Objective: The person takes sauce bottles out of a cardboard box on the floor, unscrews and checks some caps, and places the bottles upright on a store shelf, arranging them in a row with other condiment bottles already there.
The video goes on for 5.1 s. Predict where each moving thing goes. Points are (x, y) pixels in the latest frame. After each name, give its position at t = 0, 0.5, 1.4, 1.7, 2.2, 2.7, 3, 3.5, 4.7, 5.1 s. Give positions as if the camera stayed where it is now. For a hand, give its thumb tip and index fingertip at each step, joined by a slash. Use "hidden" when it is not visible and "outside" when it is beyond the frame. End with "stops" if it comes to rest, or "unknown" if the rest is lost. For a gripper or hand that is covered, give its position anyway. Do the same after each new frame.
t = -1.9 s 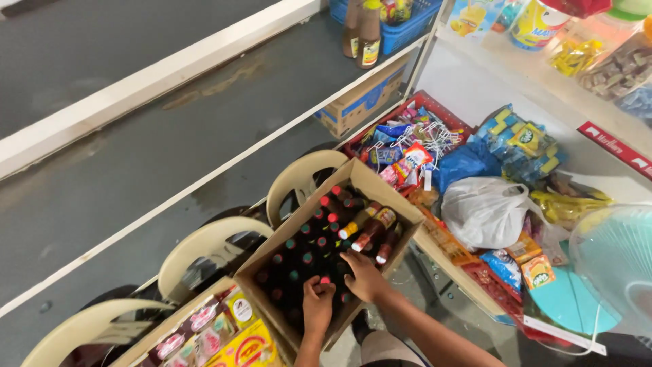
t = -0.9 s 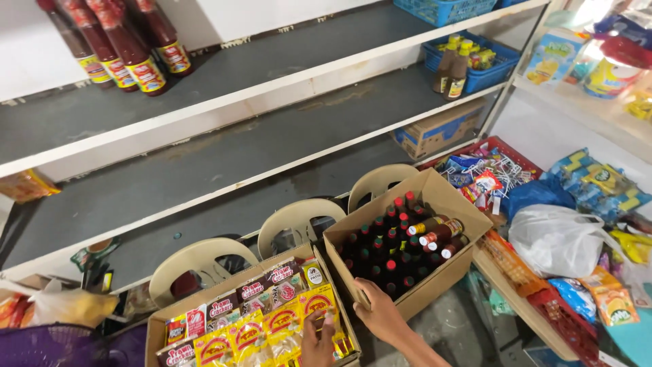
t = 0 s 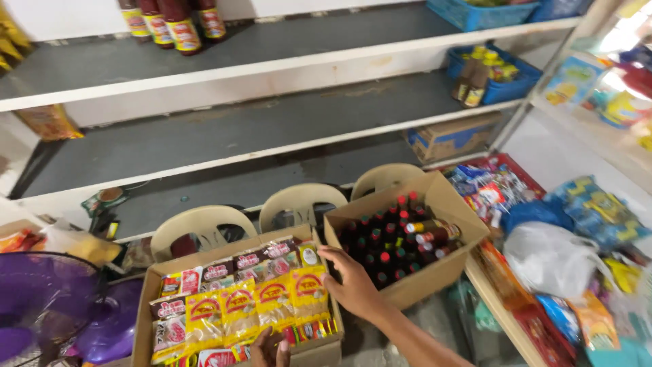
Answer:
red banana ketchup bottle: (179, 22) (179, 22) (172, 30) (171, 27) (166, 24) (166, 28) (179, 25) (246, 115) outside (395, 351)
red banana ketchup bottle: (156, 19) (156, 19) (156, 19) (141, 17) (157, 29) (145, 36) (137, 26) (189, 140) outside (326, 339)
left hand: (283, 339)/(266, 330) (234, 268)/(217, 254) (111, 44)/(99, 27) (131, 12)/outside outside (135, 32)/(117, 10) (125, 25)/(107, 2) (175, 136)/(163, 113) outside/(322, 354) (333, 347)/(330, 325)
right hand: (323, 278)/(320, 254) (248, 191)/(244, 165) (156, 14)/outside (154, 12)/outside (150, 6)/outside (154, 31)/outside (169, 27)/outside (238, 119)/(250, 81) outside/(408, 342) (393, 355)/(410, 325)

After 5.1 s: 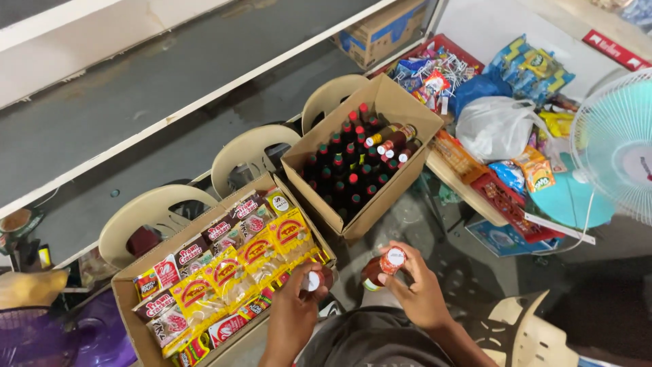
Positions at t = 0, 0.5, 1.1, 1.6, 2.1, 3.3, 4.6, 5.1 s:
red banana ketchup bottle: (382, 268) (389, 203) (371, 117) (369, 105) stops
red banana ketchup bottle: (317, 280) (331, 227) (356, 142) (358, 132) (372, 119) (378, 120) stops
left hand: (325, 289)/(317, 270) (338, 237)/(326, 218) (364, 158)/(353, 144) (367, 144)/(357, 135) (380, 128)/(368, 122) (368, 126)/(366, 129) (367, 149)/(356, 155) (347, 186)/(337, 188)
right hand: (382, 276)/(391, 243) (390, 203)/(396, 177) (371, 116)/(363, 105) (366, 104)/(359, 96) (368, 110)/(359, 94) (388, 121)/(391, 111) (391, 137)/(386, 129) (365, 176)/(361, 165)

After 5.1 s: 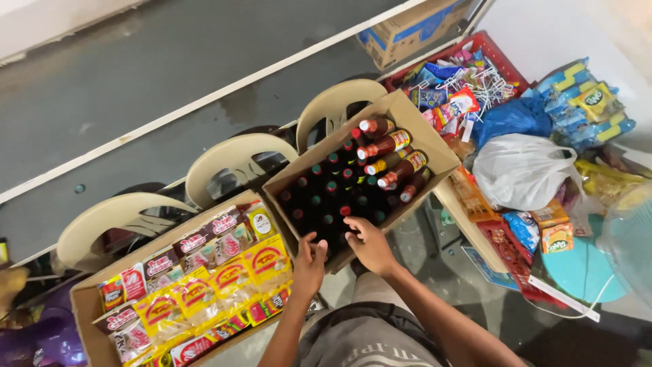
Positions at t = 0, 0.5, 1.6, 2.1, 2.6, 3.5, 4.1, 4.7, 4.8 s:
left hand: (324, 243)/(315, 236) (283, 296)/(277, 284) (266, 323)/(257, 311) unknown
right hand: (347, 234)/(346, 218) (315, 284)/(315, 265) (301, 324)/(299, 305) (275, 308)/(270, 292) (97, 292)/(85, 272) outside outside outside outside

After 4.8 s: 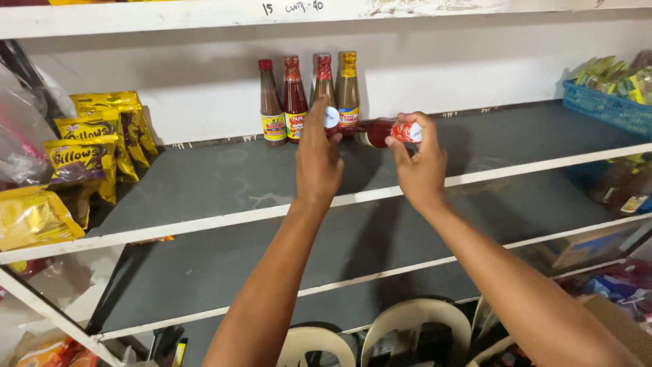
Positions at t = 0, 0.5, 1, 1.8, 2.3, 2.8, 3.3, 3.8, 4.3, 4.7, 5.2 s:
red banana ketchup bottle: (387, 133) (524, 302) outside outside outside outside outside (475, 347) (474, 354) stops
brown sauce bottle with red seal: (333, 122) (397, 307) outside outside outside outside outside outside outside outside outside
left hand: (334, 142)/(323, 97) (444, 357)/(433, 304) outside outside outside outside outside outside outside/(562, 366) outside/(561, 340) outside/(535, 339)
right hand: (389, 139)/(406, 118) (578, 357)/outside outside outside outside outside (617, 366)/(621, 354) (497, 331)/(499, 327) (487, 334)/(489, 334) (487, 336)/(493, 343) (508, 340)/(501, 337)

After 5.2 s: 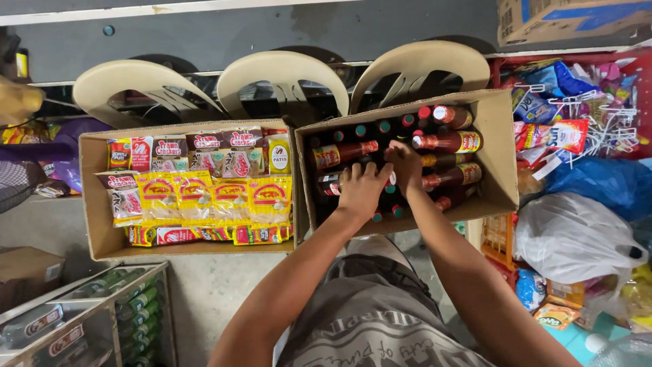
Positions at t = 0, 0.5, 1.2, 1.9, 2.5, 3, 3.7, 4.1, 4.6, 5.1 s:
left hand: (370, 190)/(389, 162) (376, 183)/(384, 159) (362, 187)/(367, 165) (338, 210)/(338, 185) (287, 251)/(285, 227) (249, 270)/(240, 248) (224, 269)/(205, 256) (210, 221)/(194, 209) outside unknown
right hand: (388, 149)/(387, 144) (398, 171)/(395, 163) (384, 181)/(387, 170) (371, 190)/(378, 179) (312, 219)/(319, 207) (274, 232)/(281, 219) (245, 265)/(248, 249) (194, 243)/(196, 223) outside unknown

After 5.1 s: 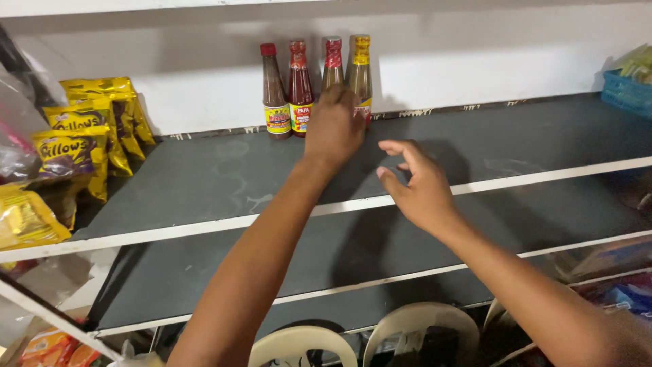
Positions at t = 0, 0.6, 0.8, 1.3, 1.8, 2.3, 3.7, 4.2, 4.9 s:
brown sauce bottle with red seal: (332, 80) (329, 92) (329, 96) (346, 103) (391, 123) outside outside outside outside
brown sauce bottle with yellow seal: (360, 84) (360, 84) (362, 92) (387, 84) (418, 112) (560, 349) outside outside outside
left hand: (358, 113)/(354, 92) (341, 69)/(335, 42) (346, 73)/(337, 50) (364, 95)/(364, 67) (397, 145)/(406, 109) outside outside outside outside
right hand: (382, 169)/(384, 142) (365, 100)/(375, 60) (362, 75)/(372, 31) (376, 81)/(393, 59) (427, 123)/(462, 101) outside outside outside outside

